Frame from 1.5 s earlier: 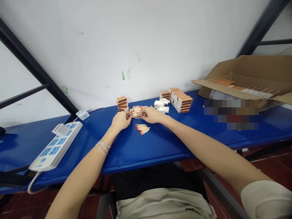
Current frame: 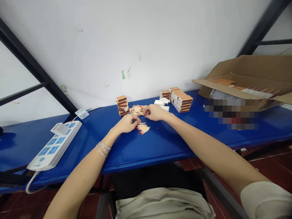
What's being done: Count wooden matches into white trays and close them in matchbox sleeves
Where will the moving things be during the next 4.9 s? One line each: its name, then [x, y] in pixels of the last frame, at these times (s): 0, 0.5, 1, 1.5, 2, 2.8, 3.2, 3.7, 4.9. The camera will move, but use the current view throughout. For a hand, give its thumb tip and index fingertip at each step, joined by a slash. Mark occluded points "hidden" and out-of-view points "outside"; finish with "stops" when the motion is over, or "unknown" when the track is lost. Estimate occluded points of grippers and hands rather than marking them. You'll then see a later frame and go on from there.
left hand: [138, 122]/[141, 124] [135, 120]/[139, 120] [133, 120]/[137, 120] [136, 115]/[137, 115] [137, 111]/[136, 113] [139, 110]/[137, 112] [141, 117]/[140, 119] [147, 125]/[142, 125] [133, 118]/[133, 116]
right hand: [148, 117]/[145, 117] [144, 114]/[142, 114] [144, 113]/[143, 113] [141, 112]/[141, 114] [138, 114]/[139, 115] [138, 114]/[139, 115] [144, 112]/[143, 112] [145, 112]/[143, 112] [142, 125]/[141, 123]

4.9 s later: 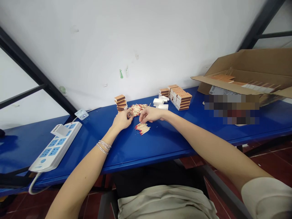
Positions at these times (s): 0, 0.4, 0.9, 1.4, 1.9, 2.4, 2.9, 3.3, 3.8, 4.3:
left hand: [132, 117]/[132, 115] [133, 117]/[133, 117] [133, 114]/[133, 115] [136, 111]/[135, 112] [136, 110]/[134, 111] [138, 110]/[137, 112] [132, 118]/[133, 117] [133, 116]/[133, 117] [137, 114]/[136, 114] [129, 123]/[130, 124]
right hand: [141, 124]/[140, 122] [142, 121]/[141, 121] [142, 117]/[142, 118] [138, 108]/[140, 110] [138, 122]/[138, 120] [137, 108]/[138, 108] [143, 123]/[141, 122] [141, 119]/[140, 119] [137, 113]/[138, 112] [142, 121]/[140, 119]

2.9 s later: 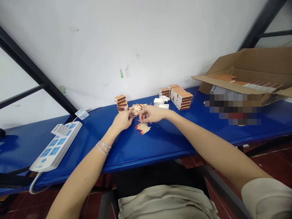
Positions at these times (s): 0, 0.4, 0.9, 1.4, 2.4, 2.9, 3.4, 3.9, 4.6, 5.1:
left hand: [132, 118]/[134, 117] [133, 116]/[134, 116] [138, 114]/[137, 114] [129, 123]/[131, 124] [133, 117]/[134, 116] [133, 115]/[134, 115] [132, 120]/[135, 120] [136, 123]/[142, 122] [131, 117]/[133, 115] [133, 115]/[135, 111]
right hand: [144, 122]/[142, 122] [142, 119]/[141, 119] [138, 113]/[139, 112] [142, 121]/[140, 119] [144, 122]/[142, 121] [140, 115]/[138, 114] [146, 121]/[145, 120] [143, 112]/[141, 113] [143, 110]/[138, 108] [143, 125]/[141, 125]

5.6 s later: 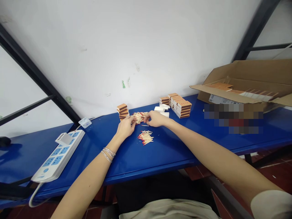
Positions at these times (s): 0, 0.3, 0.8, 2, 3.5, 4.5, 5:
left hand: [134, 122]/[136, 122] [134, 121]/[136, 121] [135, 119]/[136, 118] [136, 129]/[141, 129] [136, 130]/[142, 130] [141, 123]/[142, 123] [143, 128]/[144, 128]
right hand: [149, 124]/[144, 124] [148, 126]/[144, 126] [138, 118]/[137, 120] [141, 119]/[141, 120] [145, 119]/[144, 120] [140, 126]/[141, 126] [151, 119]/[151, 117]

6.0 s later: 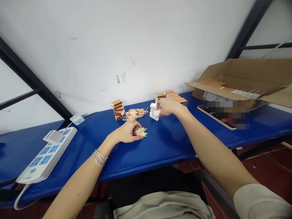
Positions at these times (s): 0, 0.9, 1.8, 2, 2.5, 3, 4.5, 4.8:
white matchbox tray: [156, 113] [152, 126] [148, 135] stops
left hand: [143, 137]/[142, 128] [138, 134]/[139, 128] [139, 132]/[138, 127] [139, 132]/[137, 127] [138, 132]/[137, 128] [138, 131]/[137, 128] [138, 130]/[135, 133] [138, 130]/[136, 133]
right hand: [161, 116]/[158, 111] [156, 129]/[149, 125] [137, 127]/[137, 127] [141, 127]/[140, 128] [139, 132]/[137, 124] stops

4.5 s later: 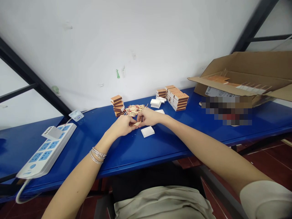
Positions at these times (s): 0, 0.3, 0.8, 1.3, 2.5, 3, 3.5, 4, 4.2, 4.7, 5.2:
bunch of red-tipped wooden matches: [137, 124] [137, 124] [137, 124] [138, 124] [144, 129] [145, 130] [141, 129] [142, 129] [142, 129] [143, 129] [137, 128]
white matchbox tray: [148, 131] [148, 131] [148, 131] [148, 131] [146, 131] [145, 132] [145, 131] [145, 131] [145, 131] [145, 130] [148, 124]
left hand: [138, 126]/[135, 129] [138, 126]/[135, 129] [135, 124]/[137, 127] [138, 122]/[140, 125] [144, 130]/[145, 132] [147, 131]/[148, 131] [142, 139]/[131, 134] [143, 138]/[134, 134] [142, 137]/[135, 134] [142, 134]/[137, 133] [137, 134]/[133, 128]
right hand: [140, 128]/[139, 124] [140, 127]/[138, 122] [140, 124]/[138, 121] [140, 123]/[139, 118] [151, 137]/[148, 127] [151, 138]/[148, 128] [150, 139]/[148, 128] [151, 139]/[147, 128] [151, 138]/[147, 127] [150, 137]/[148, 126] [154, 131]/[151, 122]

